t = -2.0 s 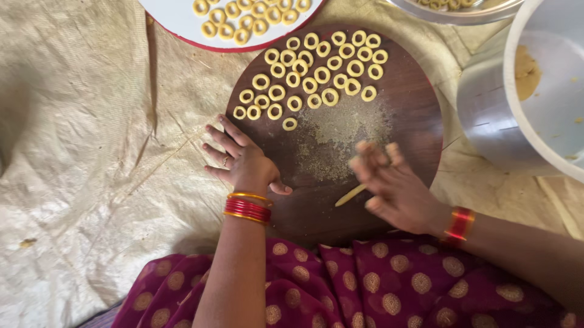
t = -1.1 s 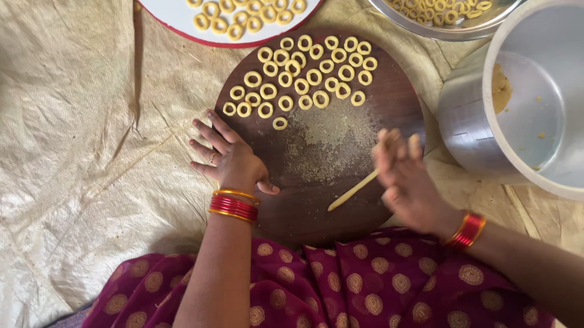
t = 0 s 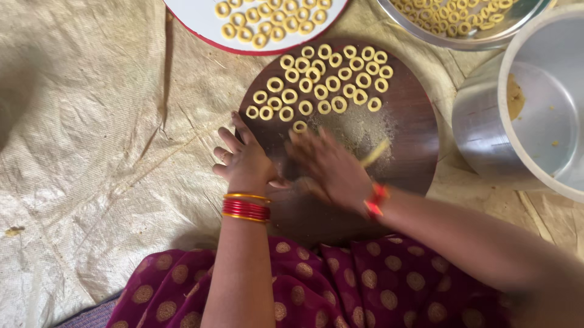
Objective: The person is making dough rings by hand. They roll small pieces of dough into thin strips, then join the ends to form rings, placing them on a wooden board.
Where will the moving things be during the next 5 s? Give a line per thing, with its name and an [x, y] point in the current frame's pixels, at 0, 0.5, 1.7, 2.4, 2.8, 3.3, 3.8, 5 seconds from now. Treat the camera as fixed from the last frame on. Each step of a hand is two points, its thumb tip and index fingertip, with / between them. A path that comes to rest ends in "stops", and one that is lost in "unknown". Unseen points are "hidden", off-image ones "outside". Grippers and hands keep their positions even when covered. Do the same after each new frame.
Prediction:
yellow dough strip: [356, 167] [350, 151] [355, 180] [341, 156] [363, 203] [361, 185] [350, 162] [344, 157]
left hand: [287, 185]/[230, 117] [249, 138]/[239, 136] [249, 132]/[240, 137] [235, 118]/[238, 149] [237, 118]/[241, 148] [232, 118]/[240, 149] [232, 116]/[237, 145] [235, 118]/[243, 147]
right hand: [297, 184]/[289, 146] [270, 156]/[264, 115] [337, 177]/[332, 139] [327, 130]/[323, 92] [371, 215]/[355, 184] [367, 186]/[360, 145] [351, 144]/[343, 107] [297, 141]/[295, 102]

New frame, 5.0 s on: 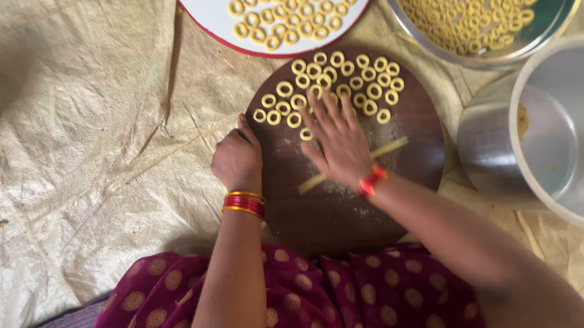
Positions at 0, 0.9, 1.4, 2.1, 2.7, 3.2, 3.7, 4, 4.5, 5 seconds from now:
yellow dough strip: [351, 164] [362, 202] [361, 185] [364, 206] [366, 184] [345, 148] [349, 141] [370, 190] [369, 181] [374, 164]
left hand: [242, 116]/[246, 146] [243, 115]/[247, 145] [242, 112]/[249, 142] [247, 116]/[252, 149] [247, 114]/[251, 144] [246, 113]/[248, 144] [248, 110]/[249, 140] [248, 113]/[254, 149] [256, 111]/[258, 140] [257, 111]/[258, 143]
right hand: [305, 145]/[305, 105] [318, 247]/[308, 200] [301, 220]/[294, 174] [307, 249]/[298, 211] [312, 225]/[311, 170] [315, 137]/[318, 93] [332, 123]/[334, 85] [373, 216]/[368, 171] [383, 189]/[389, 148] [394, 155]/[407, 115]

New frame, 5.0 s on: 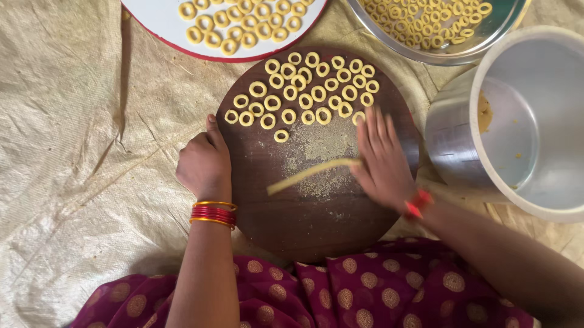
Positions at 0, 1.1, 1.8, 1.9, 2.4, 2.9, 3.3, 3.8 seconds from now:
yellow dough strip: [334, 164] [340, 178] [337, 185] [327, 166] [329, 179] [329, 188] [328, 176] [340, 179]
left hand: [211, 118]/[217, 151] [212, 119]/[218, 150] [213, 117]/[218, 146] [213, 117]/[219, 147] [221, 118]/[224, 150] stops
right hand: [352, 154]/[363, 113] [298, 201]/[295, 159] [271, 229]/[263, 184] [245, 183]/[241, 139] [247, 204]/[241, 158] [251, 232]/[241, 189] [229, 208]/[222, 164] [359, 156]/[365, 115]

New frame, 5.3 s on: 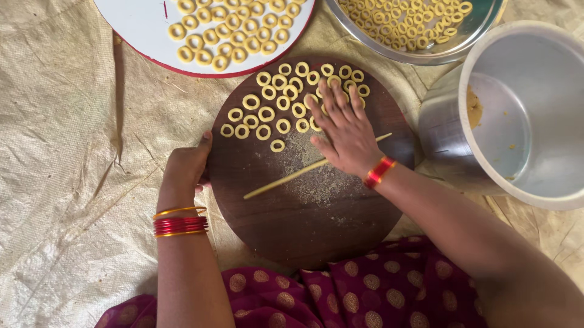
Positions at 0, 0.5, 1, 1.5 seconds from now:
yellow dough strip: [318, 165] [340, 209] [338, 207] [337, 204]
left hand: [210, 131]/[210, 168] [214, 132]/[212, 170] [214, 130]/[213, 164] [222, 131]/[223, 166]
right hand: [313, 138]/[312, 99] [366, 192]/[364, 155] [367, 197]/[362, 156] [257, 232]/[249, 187]

